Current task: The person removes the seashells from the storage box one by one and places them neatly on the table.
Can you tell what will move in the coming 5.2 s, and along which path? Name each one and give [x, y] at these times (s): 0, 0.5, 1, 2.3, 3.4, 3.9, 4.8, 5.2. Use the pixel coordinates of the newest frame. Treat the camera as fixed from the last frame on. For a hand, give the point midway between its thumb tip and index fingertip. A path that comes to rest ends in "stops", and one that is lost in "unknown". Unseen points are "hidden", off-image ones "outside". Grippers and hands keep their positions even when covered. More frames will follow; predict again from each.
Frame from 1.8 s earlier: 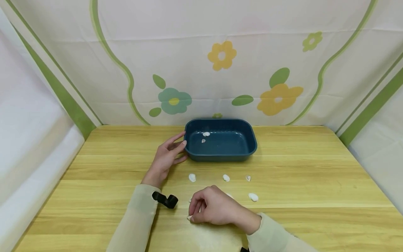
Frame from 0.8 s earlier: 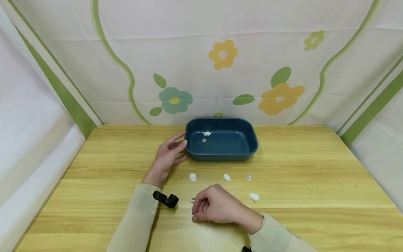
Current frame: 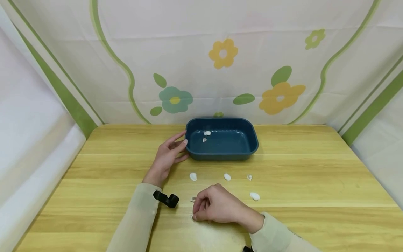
right hand: [193, 221] [196, 208] [205, 144] [204, 139] stops

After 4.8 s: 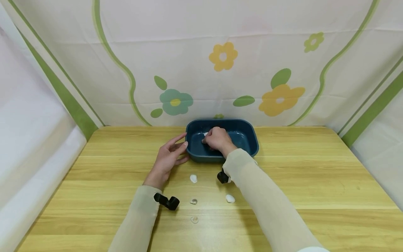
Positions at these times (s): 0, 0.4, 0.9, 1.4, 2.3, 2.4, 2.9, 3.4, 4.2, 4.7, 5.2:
small grey-brown seashell: hidden [202, 141] [200, 142] [201, 142] [202, 142] [202, 141] [202, 137] [208, 128] [216, 193] [230, 218] [232, 218]
right hand: [204, 144] [203, 143] [201, 140] [201, 143] [202, 142] [202, 140] [202, 136] [207, 128] [217, 191] [229, 219] [231, 220]

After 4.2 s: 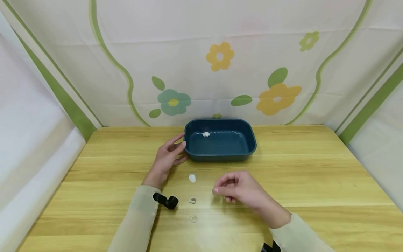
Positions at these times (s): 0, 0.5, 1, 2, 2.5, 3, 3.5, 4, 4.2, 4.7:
small grey-brown seashell: [214, 192] [228, 216] [229, 216] [231, 216] [230, 216] [230, 216] [230, 215] stops
right hand: [215, 190] [228, 217] [229, 218] [230, 219] [230, 219] [231, 219] [230, 218] [231, 209] [231, 197] [218, 154]

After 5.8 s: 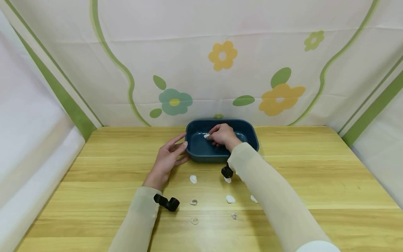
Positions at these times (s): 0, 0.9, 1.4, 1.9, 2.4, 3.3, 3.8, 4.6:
white oval seashell: [207, 136] [206, 137] [206, 137] [206, 137] [206, 137] [206, 130] [214, 132] [239, 174]
right hand: [208, 137] [207, 138] [208, 138] [207, 138] [206, 138] [205, 130] [214, 132] [239, 177]

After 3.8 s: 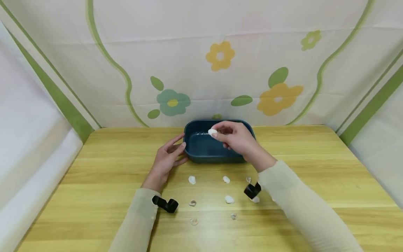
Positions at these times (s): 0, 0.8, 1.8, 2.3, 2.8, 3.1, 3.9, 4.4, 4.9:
white oval seashell: [212, 132] [237, 175] [261, 205] [257, 216] stops
right hand: [212, 132] [238, 177] [261, 204] [259, 216] [262, 215] stops

